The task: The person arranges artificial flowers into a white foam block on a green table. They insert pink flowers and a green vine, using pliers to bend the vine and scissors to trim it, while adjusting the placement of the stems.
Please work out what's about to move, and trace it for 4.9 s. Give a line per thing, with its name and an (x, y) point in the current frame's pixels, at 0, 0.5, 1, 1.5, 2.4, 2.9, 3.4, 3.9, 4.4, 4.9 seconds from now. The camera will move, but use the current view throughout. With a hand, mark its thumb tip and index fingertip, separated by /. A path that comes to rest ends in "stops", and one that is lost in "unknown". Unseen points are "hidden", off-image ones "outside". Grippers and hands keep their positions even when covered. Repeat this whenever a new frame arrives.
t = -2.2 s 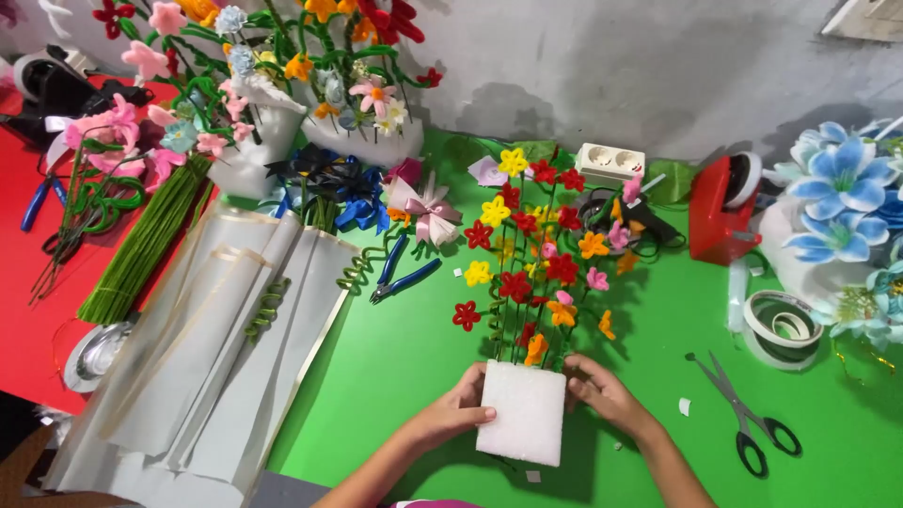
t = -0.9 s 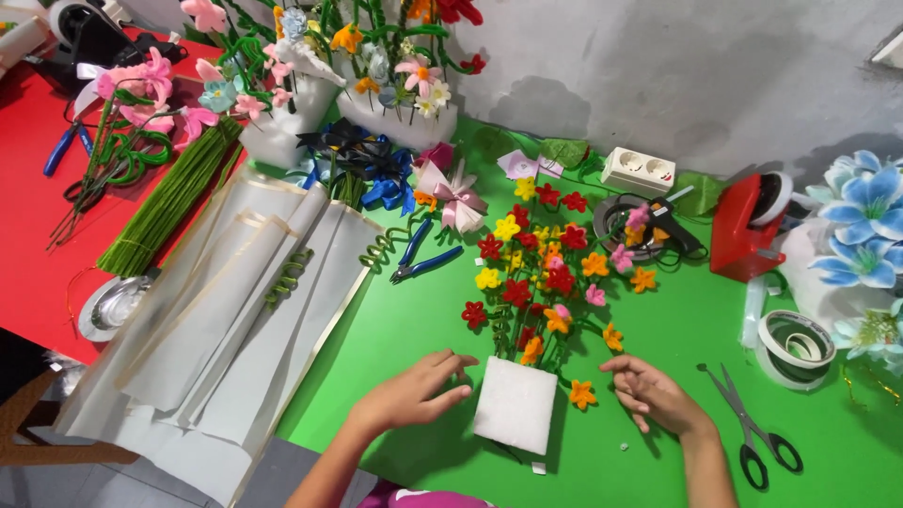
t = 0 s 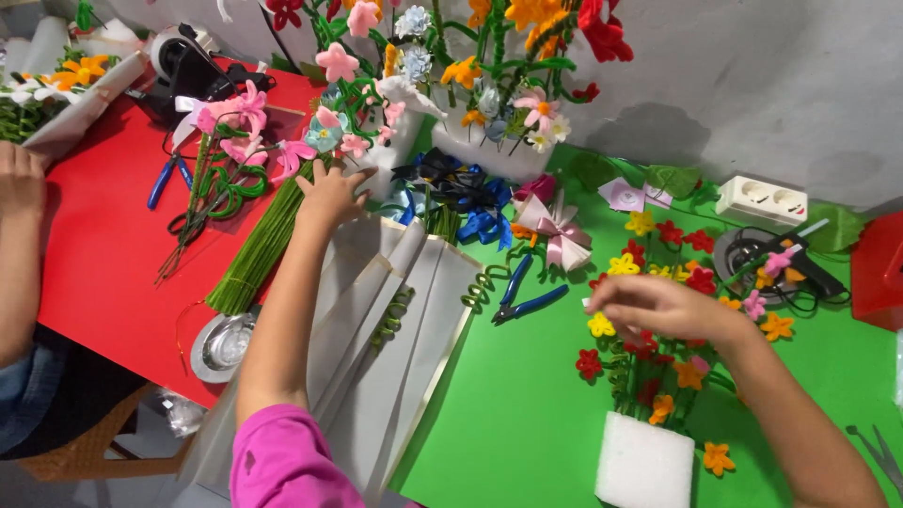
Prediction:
pink pipe-cleaner flower sprig: (360, 87) (367, 85) (383, 76) (450, 107) (736, 288) (751, 320) (781, 354) (809, 361) (817, 354) (891, 421)
left hand: (369, 193)/(371, 176) (380, 199)/(387, 177) (371, 198)/(389, 176) (382, 199)/(390, 176) (742, 314)/(713, 299) (792, 310)/(838, 318) (806, 353)/(838, 352) (864, 413)/(877, 373) (854, 458)/(872, 436) (826, 452)/(832, 439)
right hand: (609, 312)/(589, 312) (372, 144)/(366, 110) (372, 86)/(364, 83) (444, 147)/(435, 155) (740, 327)/(750, 297) (872, 486)/(857, 456) (839, 446)/(823, 395) (859, 444)/(862, 394) (885, 405)/(894, 405) (888, 451)/(886, 450)

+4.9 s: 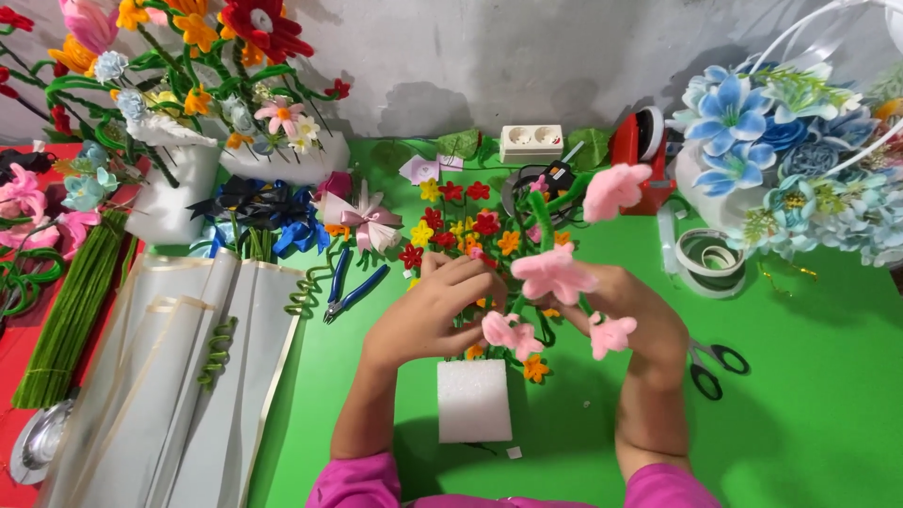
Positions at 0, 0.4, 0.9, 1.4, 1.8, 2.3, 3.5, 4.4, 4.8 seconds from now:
pink pipe-cleaner flower sprig: (550, 275) (519, 261) (464, 289) (477, 293) (483, 303) (483, 292) (509, 272) (506, 285) (520, 285)
left hand: (496, 317)/(495, 306) (486, 315)/(484, 291) (472, 296)/(485, 270) (495, 314)/(497, 304) (495, 327)/(502, 301) (491, 315)/(498, 295) (490, 284)/(480, 294) (479, 304)/(481, 295) (489, 288)/(482, 291)
right hand: (557, 299)/(555, 299) (542, 297)/(556, 295) (510, 311)/(511, 309) (547, 317)/(533, 308) (566, 247)/(555, 236) (580, 278)/(567, 225) (496, 331)/(465, 318) (481, 348)/(479, 317) (482, 354)/(481, 327)

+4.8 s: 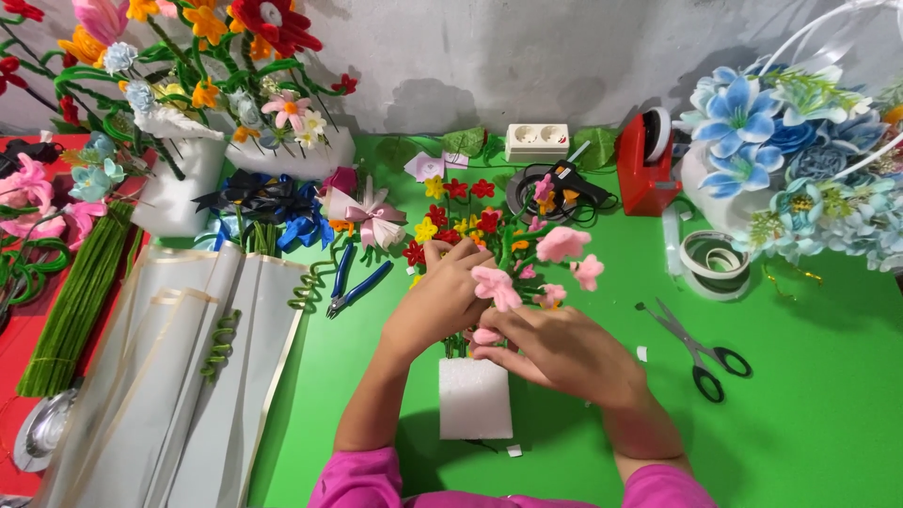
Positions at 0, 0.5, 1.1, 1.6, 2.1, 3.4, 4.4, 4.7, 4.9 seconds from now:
white foam block with flowers: (474, 399) (474, 399) (474, 399) (474, 399) (474, 399) (481, 396) (481, 274) stops
pink pipe-cleaner flower sprig: (525, 282) (535, 301) (544, 308) (485, 244) (522, 243) (435, 408) (672, 187) (701, 169) (675, 155)
left hand: (493, 285)/(487, 288) (488, 306)/(487, 313) (515, 328)/(508, 329) (495, 274)/(492, 291) (487, 282)/(499, 275) (441, 403)/(453, 341) (459, 285)/(450, 237) (461, 282)/(453, 236) (468, 288)/(462, 241)
right hand: (486, 351)/(485, 324) (590, 324)/(602, 302) (624, 319)/(636, 261) (539, 337)/(536, 334) (542, 366)/(532, 370) (487, 461)/(482, 463) (579, 287)/(572, 275) (573, 228)/(568, 222) (534, 225)/(533, 229)

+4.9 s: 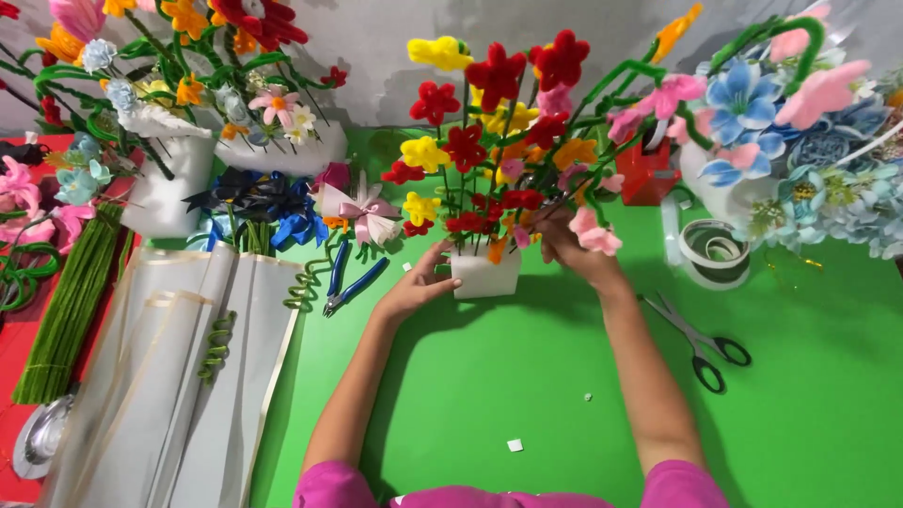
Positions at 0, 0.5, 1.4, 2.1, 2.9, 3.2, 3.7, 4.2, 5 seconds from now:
pink pipe-cleaner flower sprig: (677, 148) (657, 171) (644, 191) (633, 186) (617, 190) (617, 195) (608, 195) (605, 193) (641, 173)
right hand: (533, 222)/(532, 226) (549, 239)/(540, 223) (535, 240)/(535, 237) (539, 244)/(536, 234) (543, 243)/(542, 222) (538, 244)/(537, 233) (535, 249)/(534, 239) (534, 247)/(532, 237) (504, 295)/(521, 275)

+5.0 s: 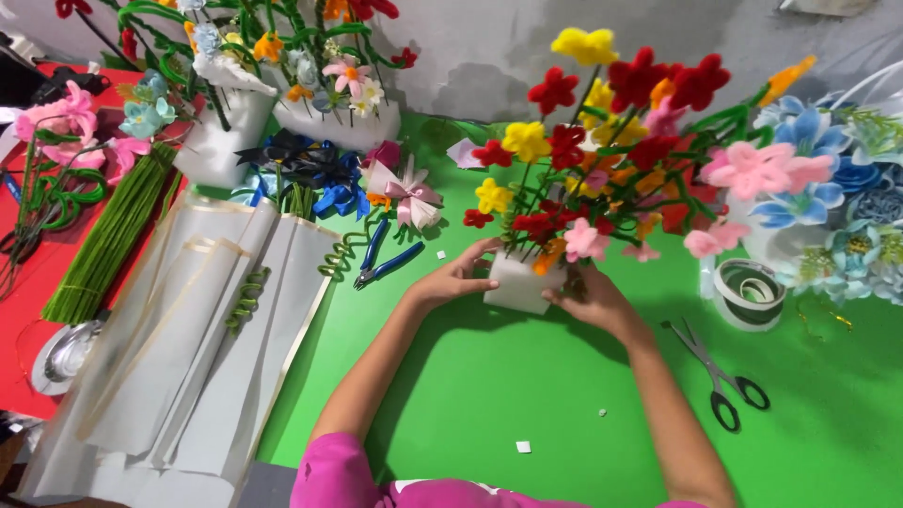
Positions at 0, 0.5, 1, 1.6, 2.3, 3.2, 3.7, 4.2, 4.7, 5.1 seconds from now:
white foam block with flowers: (523, 282) (514, 397) (526, 386) stops
pink pipe-cleaner flower sprig: (691, 202) (563, 235) (559, 228) stops
green pipe-cleaner vine: (341, 255) (341, 255) (345, 238) (423, 246) (579, 263) (604, 281) (607, 285) (605, 276) (623, 291) (602, 292)
left hand: (498, 287)/(505, 240) (478, 397)/(476, 351) (348, 245)/(335, 222) (455, 258)/(445, 257) (553, 290)/(562, 269) (592, 298)/(611, 293) (583, 294)/(588, 308) (573, 281)/(586, 276) (569, 296)/(586, 303) (549, 272)/(575, 247)
right hand: (538, 298)/(556, 282) (540, 390)/(537, 352) (555, 371)/(548, 343) (590, 331)/(581, 307) (609, 272)/(600, 265) (623, 282)/(622, 278) (620, 267)/(628, 267) (634, 268)/(639, 269) (658, 276)/(669, 274) (657, 297)/(660, 295)

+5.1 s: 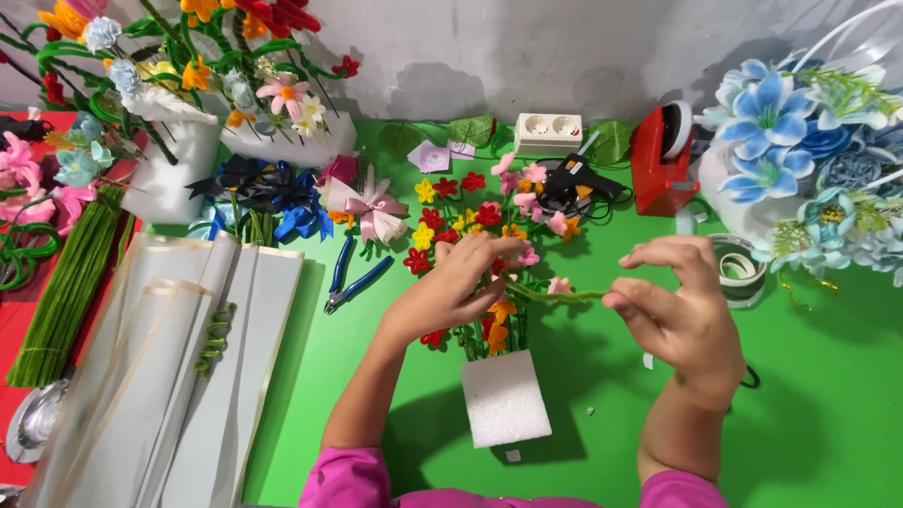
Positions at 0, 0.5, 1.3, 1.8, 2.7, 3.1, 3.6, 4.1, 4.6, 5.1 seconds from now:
green pipe-cleaner vine: (557, 296) (589, 285) (572, 286) (567, 301) (524, 284) (556, 241) (586, 233) (594, 233) (593, 264) (548, 401)
left hand: (503, 279)/(526, 251) (511, 296)/(510, 300) (478, 287)/(482, 274) (442, 280)/(454, 286) (396, 268)/(412, 262) (432, 251)/(427, 253) (460, 262)/(471, 246) (414, 244)/(456, 235) (436, 300)/(468, 309) (484, 310)/(511, 273)
right hand: (610, 299)/(616, 294) (658, 266)/(664, 262) (660, 294)/(667, 281) (660, 318)/(675, 301) (635, 305)/(643, 289) (681, 236)/(690, 231) (715, 214)/(709, 216) (746, 221)/(740, 225) (738, 217)/(730, 215) (533, 336)/(531, 323)

